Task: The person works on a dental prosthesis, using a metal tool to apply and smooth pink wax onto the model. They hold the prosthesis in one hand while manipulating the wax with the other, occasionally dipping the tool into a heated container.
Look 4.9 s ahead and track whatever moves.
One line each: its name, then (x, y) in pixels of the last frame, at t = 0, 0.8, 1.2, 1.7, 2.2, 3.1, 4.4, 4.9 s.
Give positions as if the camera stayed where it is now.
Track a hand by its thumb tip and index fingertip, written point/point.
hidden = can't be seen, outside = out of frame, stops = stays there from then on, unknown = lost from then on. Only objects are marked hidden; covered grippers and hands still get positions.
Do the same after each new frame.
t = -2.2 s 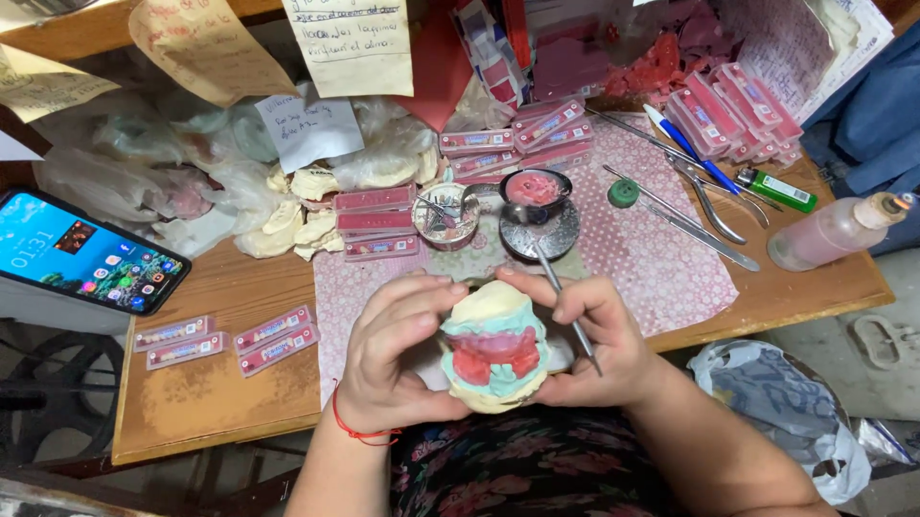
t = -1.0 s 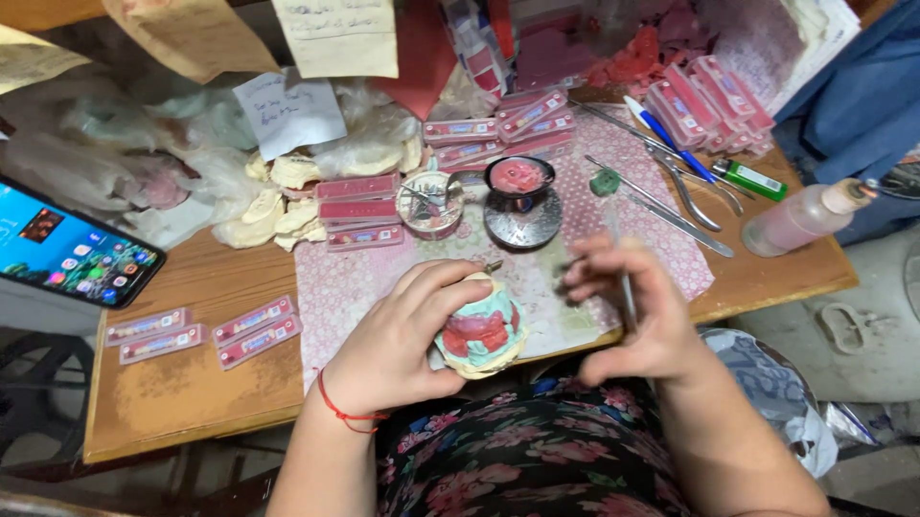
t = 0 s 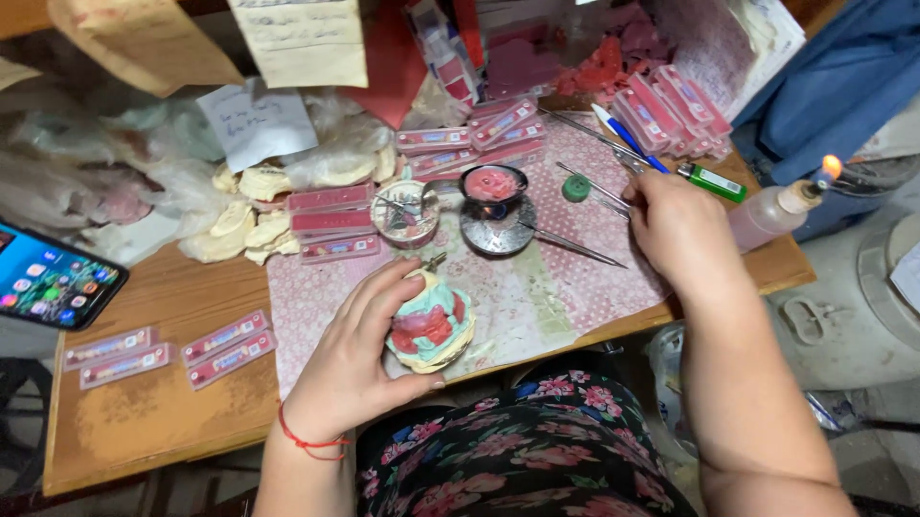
dental model with pink wax on hinged articulator: (430, 323) (415, 317) (409, 317) (401, 319) (400, 320) (408, 319) (428, 315) (428, 315)
double-ended metal wax carver: (601, 190) (604, 280) (541, 304) (472, 282) (473, 326) (488, 408) (449, 405) (380, 463)
left hand: (444, 379)/(422, 283) (440, 380)/(411, 275) (439, 374)/(410, 274) (429, 369)/(403, 276) (430, 372)/(405, 277) (432, 368)/(411, 276) (453, 367)/(416, 271) (454, 362)/(412, 272)
right hand: (640, 212)/(633, 197) (535, 290)/(557, 279) (497, 315)/(521, 299) (456, 304)/(469, 294) (458, 324)/(462, 320) (503, 362)/(532, 349) (474, 352)/(484, 350) (439, 364)/(449, 368)

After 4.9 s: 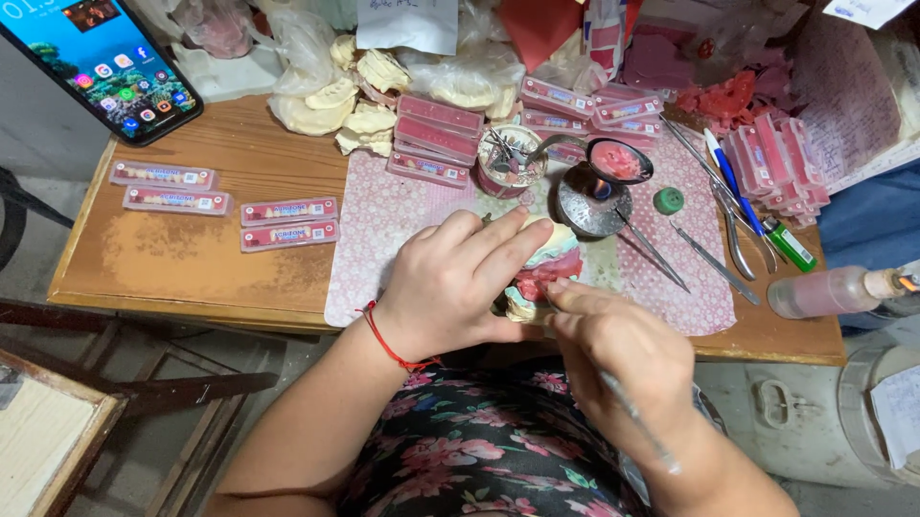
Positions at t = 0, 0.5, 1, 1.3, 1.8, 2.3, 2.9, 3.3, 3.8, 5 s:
dental model with pink wax on hinged articulator: (545, 273) (519, 267) (498, 277) (503, 276) (504, 277) (503, 266) (487, 243) stops
pointed metal wax spatula: (653, 251) (653, 251) (653, 251) (653, 251) (653, 251) (653, 251) (653, 251) (653, 251) hidden (662, 284)
double-ended metal wax carver: (621, 395) (569, 420) (663, 282) (697, 231) (712, 244) stops
round metal alcohol burner: (592, 201) (592, 201) (592, 201) (592, 201) (592, 201) (592, 201) (592, 201) (592, 201) (597, 212) (606, 234)
left hand: (555, 327)/(545, 225) (525, 321)/(509, 208) (471, 324)/(502, 224) (484, 355)/(506, 225) (508, 268)/(527, 213) (505, 228)/(526, 191) (425, 167)/(455, 154) (408, 165)/(438, 160) (421, 181)/(422, 167) (458, 218)/(433, 170)
right hand: (551, 324)/(559, 331) (519, 341)/(531, 343) (748, 258)/(773, 253) (723, 270)/(721, 257) (528, 307)/(542, 266) (520, 309)/(538, 261) (524, 312)/(555, 255) (535, 310)/(561, 264) (593, 263)/(650, 182) (679, 295)/(684, 296)

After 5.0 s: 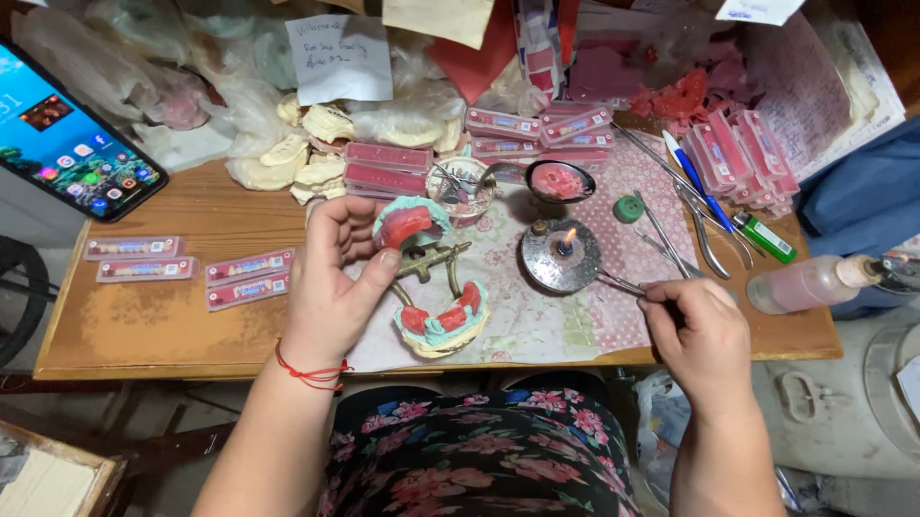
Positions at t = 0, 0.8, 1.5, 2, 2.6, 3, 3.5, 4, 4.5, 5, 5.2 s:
dental model with pink wax on hinged articulator: (430, 276) (436, 278) (454, 293) (454, 298) stops
pointed metal wax spatula: (632, 289) (624, 269) (623, 276) (627, 283) (553, 325) (552, 323) (555, 317) (522, 341) (531, 327) (555, 319) (554, 318)
left hand: (394, 254)/(369, 210) (445, 253)/(427, 203) (472, 258)/(468, 209) (471, 267)/(460, 209) (463, 265)/(460, 216) stops
right hand: (647, 299)/(651, 299) (615, 268)/(610, 252) (625, 273)/(613, 262) (635, 286)/(611, 254) (492, 296)/(527, 305) (489, 293)/(521, 304) (485, 286)/(512, 296) (468, 291)/(489, 310) (474, 282)/(495, 304) (490, 293)/(520, 301) (489, 288)/(518, 299)

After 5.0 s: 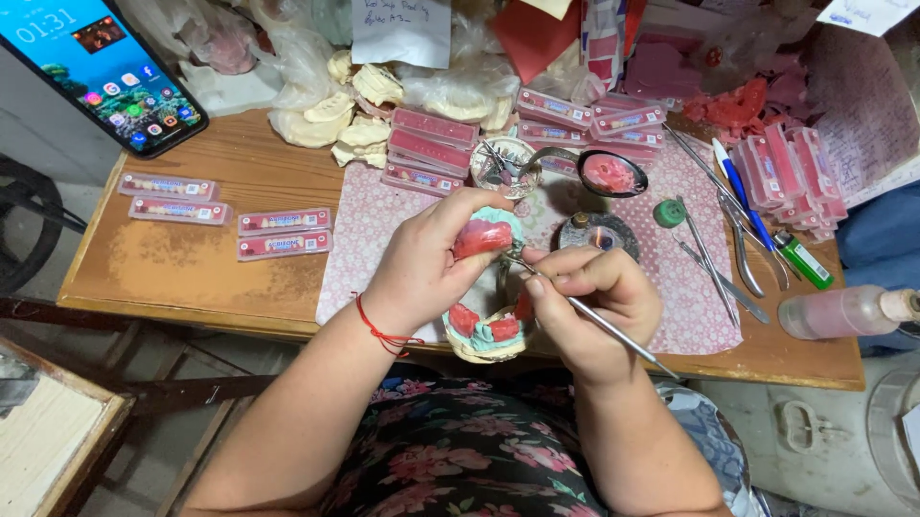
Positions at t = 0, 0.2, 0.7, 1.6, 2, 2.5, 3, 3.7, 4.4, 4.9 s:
pointed metal wax spatula: (594, 317) (591, 316) (587, 309) (597, 319) (567, 297) (548, 294) (576, 290) (729, 193) (791, 231) (659, 274)
left hand: (500, 247)/(511, 197) (496, 251)/(511, 199) (499, 252)/(510, 203) (503, 255)/(516, 206) (501, 252)/(512, 205) (500, 254)/(514, 204) (503, 257)/(517, 207) (505, 263)/(509, 215) (490, 268)/(483, 215) (488, 252)/(482, 208)
right hand: (530, 282)/(561, 295) (529, 277)/(558, 292) (525, 274)/(553, 289) (539, 274)/(566, 287) (512, 254)/(530, 266) (509, 242)/(523, 271) (545, 221)/(572, 239) (651, 166)/(713, 145) (777, 233)/(761, 170) (670, 282)/(667, 277)

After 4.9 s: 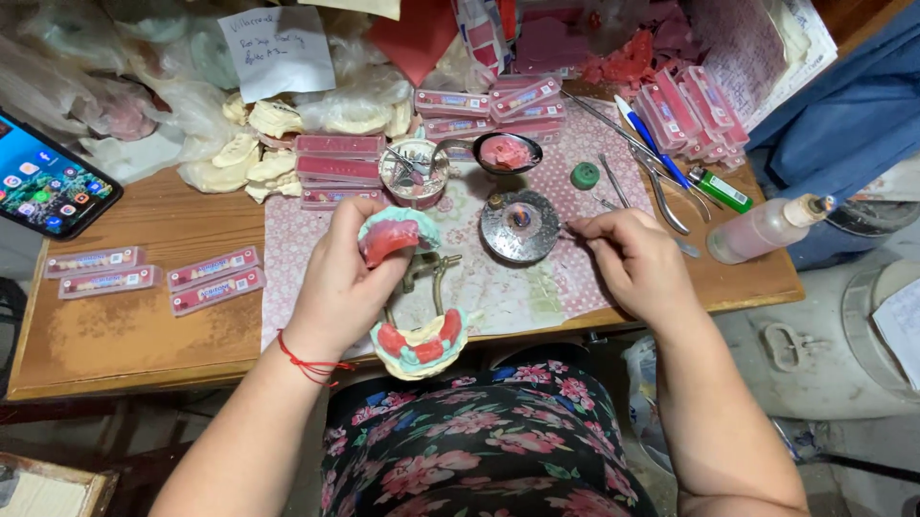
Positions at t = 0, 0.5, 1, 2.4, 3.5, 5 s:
dental model with pink wax on hinged articulator: (413, 292) (401, 313) (399, 300) (396, 296) (392, 299) (399, 301)
pointed metal wax spatula: (578, 234) (600, 253) stops
plastic alcohol torch bottle: (765, 228) (765, 228) (618, 279) (506, 297) (780, 237) (780, 237)
left hand: (403, 250)/(386, 210) (430, 276)/(451, 243) (428, 271)/(446, 251) (433, 271)/(458, 237) (426, 274)/(448, 242) (437, 273)/(463, 245)
right hand: (590, 239)/(583, 235) (764, 240)/(831, 260) (589, 306)/(656, 261) (494, 329)/(523, 271) (758, 262)/(762, 267) (634, 203)/(658, 198)

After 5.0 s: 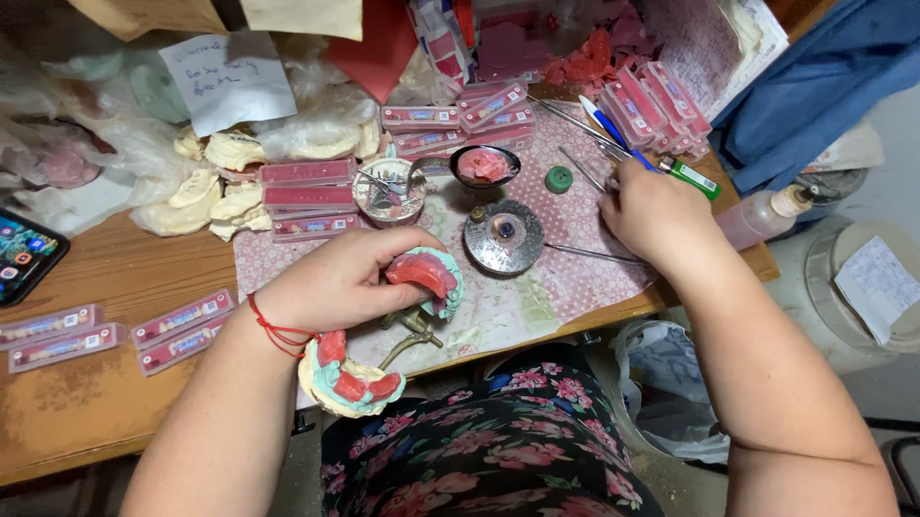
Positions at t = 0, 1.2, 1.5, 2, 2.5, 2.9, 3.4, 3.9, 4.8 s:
dental model with pink wax on hinged articulator: (388, 327) (382, 340) (380, 340) (378, 339) (376, 339) (375, 339) (374, 339) (377, 340) (396, 299)
double-ended metal wax carver: (586, 172) (613, 166) stops
flat metal scalpel: hidden (465, 298) (461, 298) (460, 302) (462, 295) (463, 293) (460, 296) (455, 303) (822, 423)
left hand: (423, 294)/(447, 261) (422, 290)/(452, 250) (422, 295)/(455, 252) (425, 305)/(463, 262) (429, 312)/(469, 270) (423, 313)/(451, 288) (421, 313)/(449, 289) (424, 315)/(452, 287) (419, 256)/(425, 222)
right hand: (609, 199)/(631, 192) (455, 317)/(506, 294) (455, 313)/(503, 298) (455, 310)/(501, 302) (457, 310)/(505, 297) (459, 319)/(520, 283) (460, 316)/(519, 286) (455, 304)/(515, 312) (793, 417)/(809, 447)

